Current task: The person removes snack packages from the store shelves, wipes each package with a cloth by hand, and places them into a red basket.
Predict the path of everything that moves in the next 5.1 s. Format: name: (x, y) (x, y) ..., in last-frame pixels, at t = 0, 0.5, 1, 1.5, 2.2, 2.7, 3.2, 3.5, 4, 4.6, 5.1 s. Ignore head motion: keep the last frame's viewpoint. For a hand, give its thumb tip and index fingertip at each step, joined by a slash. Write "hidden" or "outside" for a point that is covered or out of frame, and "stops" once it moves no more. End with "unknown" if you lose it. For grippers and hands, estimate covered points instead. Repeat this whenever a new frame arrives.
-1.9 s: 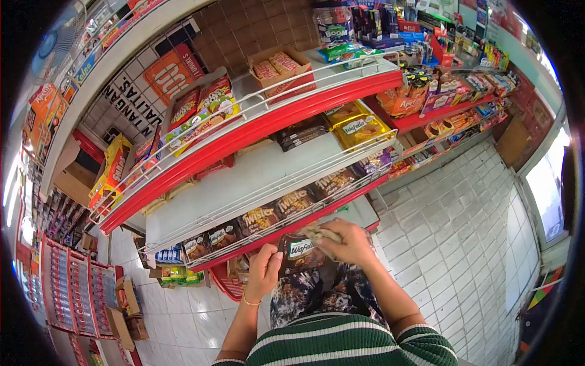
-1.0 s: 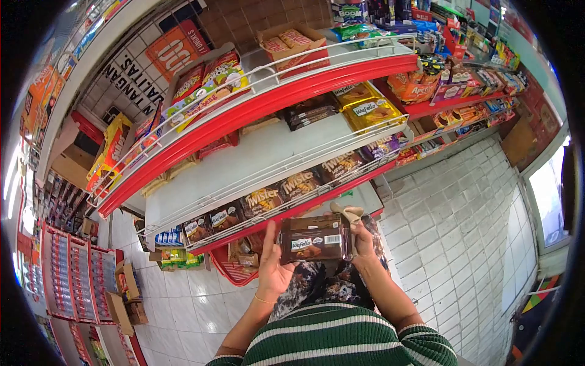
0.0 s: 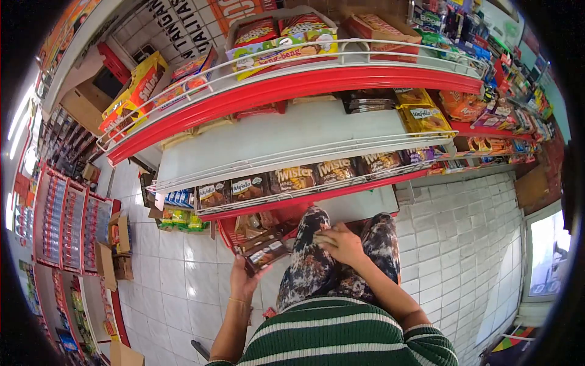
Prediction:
beige cloth: (327, 236) (357, 228) (442, 138) (449, 127) (432, 218) (406, 210) (391, 212) (361, 219) (377, 253) (384, 223) (318, 237)
brown Wafello pack: (263, 251) (273, 230) (286, 217) hidden hidden hidden hidden hidden hidden hidden hidden
yellow Wafello pack: (425, 120) (425, 120) (425, 120) (426, 116) (396, 194) (350, 221) (344, 229) (338, 240) (357, 240) (344, 235) (337, 230)
left hand: (237, 253)/(250, 247) (261, 228)/(261, 225) (275, 221)/(277, 218) (297, 216)/(299, 213) (351, 214)/(360, 201) (333, 219)/(344, 206) (333, 231)/(336, 214) (348, 245)/(349, 235) (352, 253)/(360, 233) (316, 233)/(331, 226) (307, 234)/(319, 228)
right hand: (322, 245)/(319, 234) (354, 232)/(358, 221) (438, 124)/(446, 134) (441, 113)/(452, 107) (426, 195)/(425, 195) (416, 198)/(411, 190) (383, 221)/(386, 209) (363, 240)/(362, 222) (385, 226)/(368, 232) (377, 230)/(373, 215) (319, 254)/(317, 246)

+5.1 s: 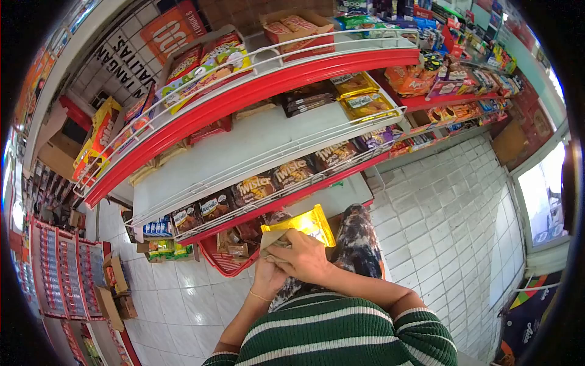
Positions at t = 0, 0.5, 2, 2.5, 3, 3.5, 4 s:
beige cloth: (273, 241) (325, 232) (404, 99) (399, 97) (386, 191) (361, 195) (304, 224)
yellow Wafello pack: (300, 231) (234, 262) (261, 223) (261, 223) (261, 223) hidden hidden
yellow Wafello pack: (367, 105) (367, 105) (373, 101) (364, 100) (352, 186) (296, 229) (283, 235)
left hand: (268, 240)/(281, 232) (216, 263)/(225, 256) (237, 245)/(241, 243) (254, 237)/(259, 235) (288, 219)/(304, 206) (277, 235)/(272, 215) (271, 244)/(264, 225)
right hand: (278, 256)/(273, 249) (318, 228)/(320, 223) (397, 91)/(394, 86) (381, 77)/(379, 76) (384, 164)/(383, 160) (374, 177)/(365, 171) (308, 235)/(303, 227)

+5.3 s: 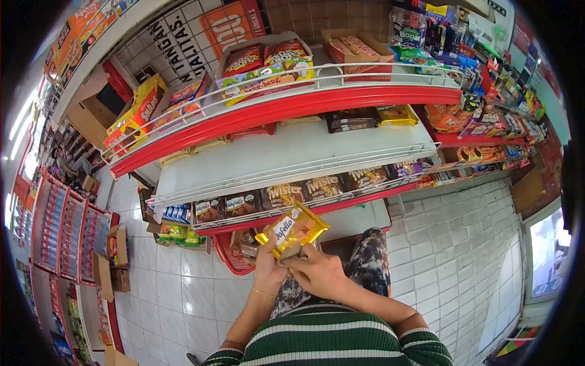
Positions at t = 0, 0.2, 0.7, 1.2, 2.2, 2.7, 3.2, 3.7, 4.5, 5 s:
beige cloth: (294, 257) (302, 254) (319, 243) (340, 223) (291, 269) (286, 255) (319, 263) (338, 243) (348, 146) (424, 146)
yellow Wafello pack: (292, 231) (292, 228) (307, 234) (303, 243) (277, 245) (278, 278) (243, 259) (264, 236) hidden hidden
left hand: (267, 230)/(279, 224) (272, 231)/(275, 222) (288, 245)/(289, 228) (282, 248)/(284, 232) (253, 236)/(281, 225) (261, 261)/(289, 263) (233, 250)/(247, 246) (265, 240)/(271, 240) (273, 237)/(275, 238) (315, 161)/(313, 164)
right hand: (296, 271)/(286, 261) (305, 271)/(297, 262) (326, 253)/(320, 245) (339, 232)/(336, 221) (291, 282)/(285, 266) (285, 264)/(281, 255) (314, 265)/(313, 256) (335, 247)/(339, 240) (354, 147)/(346, 142) (413, 125)/(414, 125)

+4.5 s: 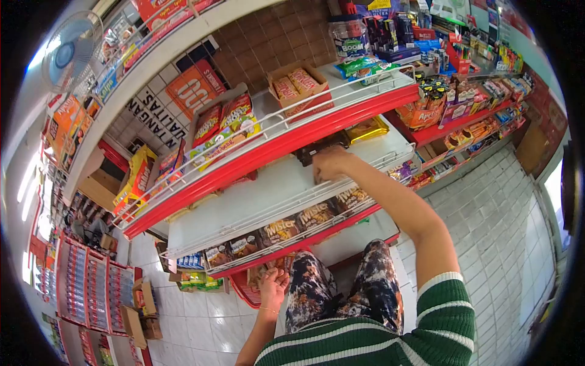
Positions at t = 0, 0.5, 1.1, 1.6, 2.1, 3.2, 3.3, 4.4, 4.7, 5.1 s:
beige cloth: (320, 176) (390, 156) (361, 160) (360, 162) (362, 161) (379, 202) (326, 219) (355, 263) (314, 289) (282, 287)
brown Wafello pack: (320, 147) (320, 147) (324, 147) (322, 150) (324, 153) (323, 220) (314, 231) (311, 263) (295, 280) (277, 299)
left hand: (274, 271)/(275, 271) (283, 202)/(282, 204) (307, 161)/(304, 156) (302, 157)/(301, 157) (307, 159)/(303, 163) (315, 240)/(300, 208) (319, 250)/(302, 219) (294, 265)/(289, 246) (279, 271)/(286, 265) (256, 281)/(275, 275)
right hand: (324, 175)/(318, 173) (371, 140)/(375, 137) (349, 150)/(349, 138) (349, 151)/(347, 147) (351, 148)/(350, 147) (393, 188)/(383, 174) (324, 233)/(324, 216) (349, 246)/(340, 253) (303, 279)/(299, 267) (287, 296)/(279, 288)

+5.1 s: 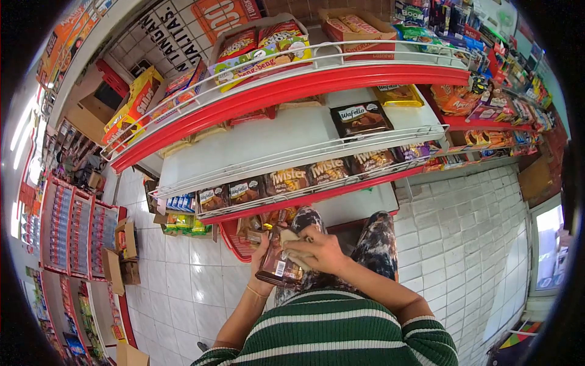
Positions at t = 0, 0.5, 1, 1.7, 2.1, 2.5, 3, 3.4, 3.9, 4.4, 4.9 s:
beige cloth: (292, 244) (337, 243) (380, 197) (381, 123) (410, 151) (391, 226) (346, 225) (346, 228) (355, 248) (375, 192) (342, 215)
brown Wafello pack: (282, 258) (257, 239) (278, 222) hidden hidden hidden hidden hidden hidden hidden hidden
brown Wafello pack: (361, 120) (361, 120) (361, 120) (354, 120) (364, 127) (346, 217) (329, 209) (324, 230) (348, 216) (309, 139) (330, 117)
left hand: (263, 234)/(284, 230) (245, 234)/(253, 227) (273, 224)/(276, 222) (291, 212)/(292, 206) (307, 204)/(313, 193) (326, 207)/(343, 191) (299, 208)/(316, 199) (334, 240)/(330, 219) (329, 215)/(332, 209) (306, 135)/(298, 129) (254, 195)/(246, 176)
right hand: (296, 256)/(289, 246) (332, 231)/(332, 225) (369, 181)/(380, 187) (375, 118)/(382, 111) (402, 128)/(405, 123) (387, 202)/(389, 197) (335, 241)/(334, 225) (341, 235)/(342, 218) (355, 213)/(345, 212) (385, 171)/(369, 181) (341, 194)/(332, 203)

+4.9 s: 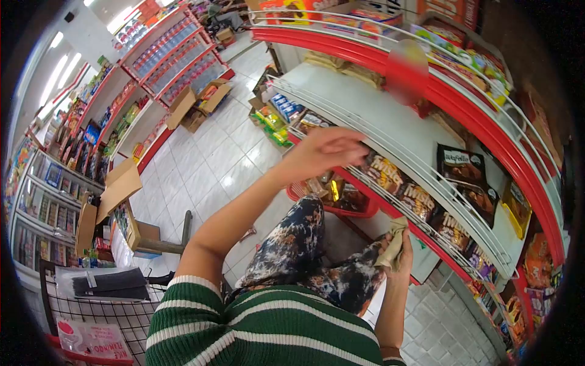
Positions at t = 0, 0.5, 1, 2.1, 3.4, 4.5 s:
beige cloth: (392, 245) (347, 227) hidden hidden (341, 242) (423, 289)
small bright red snack packet: hidden (246, 239) (261, 244) (257, 237) (266, 147) hidden
small dark red snack packet: (248, 233) (248, 233) (248, 233) (248, 233) (283, 165) hidden
left hand: (356, 157)/(364, 136) (242, 211)/(243, 214) (263, 245)/(257, 244) (262, 237)/(259, 233) (264, 155)/(271, 154) (344, 178)/(343, 178)
right hand: (409, 230)/(395, 228) (354, 206)/(351, 213) (334, 201)/(336, 207) (336, 199)/(337, 206) (354, 229)/(351, 235) (444, 291)/(436, 284)

